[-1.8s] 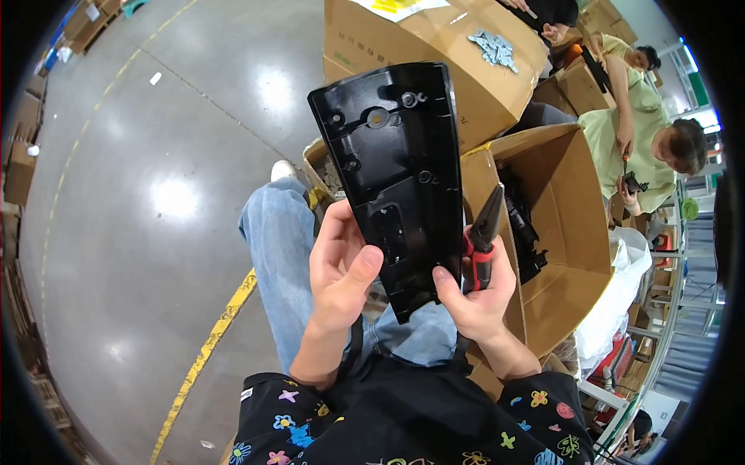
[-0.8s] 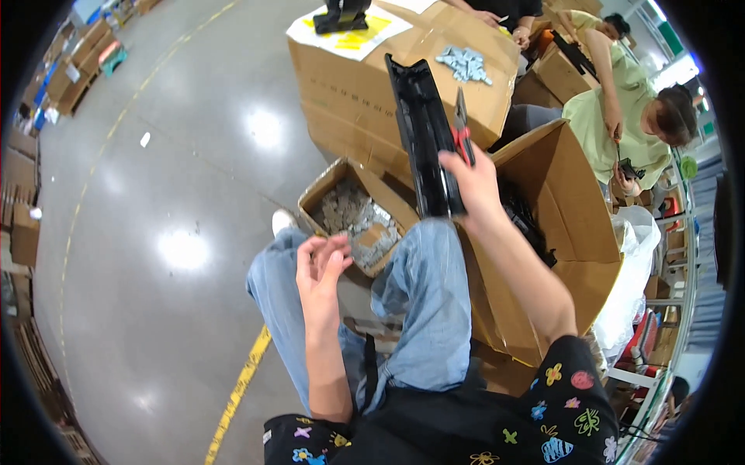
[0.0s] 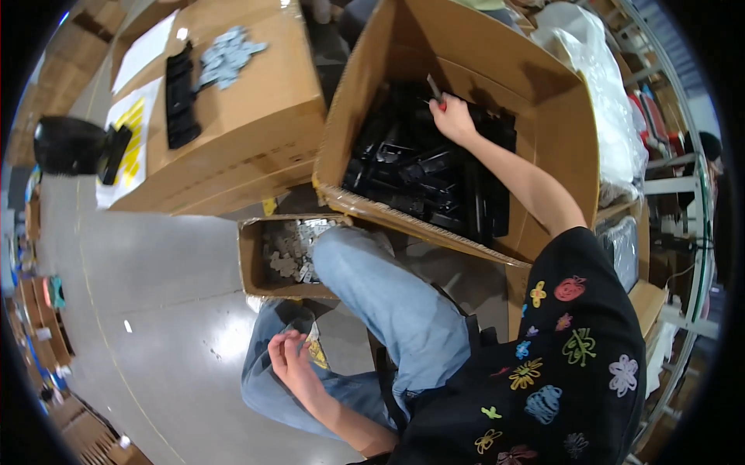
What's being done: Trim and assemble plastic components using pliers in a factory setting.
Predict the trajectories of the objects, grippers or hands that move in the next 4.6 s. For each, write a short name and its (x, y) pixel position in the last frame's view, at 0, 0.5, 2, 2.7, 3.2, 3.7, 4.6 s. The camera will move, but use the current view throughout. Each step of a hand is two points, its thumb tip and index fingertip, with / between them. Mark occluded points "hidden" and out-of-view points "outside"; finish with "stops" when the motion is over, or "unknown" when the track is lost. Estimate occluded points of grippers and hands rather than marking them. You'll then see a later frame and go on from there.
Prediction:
red and black needle-nose pliers: (439, 98) (431, 172) (305, 260) (320, 255) (306, 235) (332, 350) (371, 416)
glossy black plastic panel: (428, 163) (426, 168) (266, 291) (304, 268) (185, 344) (270, 448) (267, 414)
small silver metal plate: hidden hidden hidden hidden (295, 243) (318, 379) hidden
left hand: (288, 342)/(285, 338) (285, 350)/(283, 348) (233, 285)/(248, 272) (304, 273)/(284, 251) (190, 325)/(185, 312) (298, 423)/(284, 408) (284, 391)/(282, 386)
right hand: (432, 103)/(440, 109) (429, 185)/(427, 178) (306, 254)/(300, 236) (326, 262)/(327, 257) (303, 243)/(308, 241) (318, 373)/(316, 367) (434, 452)/(402, 426)

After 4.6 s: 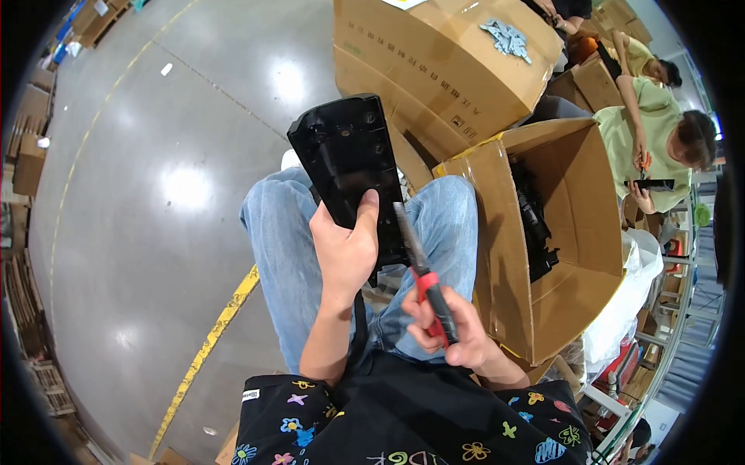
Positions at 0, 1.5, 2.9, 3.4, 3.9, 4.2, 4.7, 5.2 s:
red and black needle-nose pliers: (425, 277) (422, 279) (459, 232) (538, 201) (533, 209) (413, 270) (405, 273) (392, 275)
glossy black plastic panel: (355, 180) (361, 190) (329, 194) (349, 198) (383, 204) (365, 173) (378, 177) (370, 173)
left hand: (370, 190)/(368, 187) (378, 219)/(378, 210) (352, 214)/(344, 203) (300, 247)/(330, 183) (330, 201)/(382, 171) (322, 205)/(368, 164) (332, 233)/(350, 175) (337, 230)/(342, 178)
right hand: (451, 356)/(423, 317) (430, 345)/(424, 313) (471, 257)/(460, 211) (496, 230)/(513, 194) (552, 273)/(505, 208) (501, 358)/(410, 321) (477, 319)/(411, 320) (421, 331)/(403, 317)

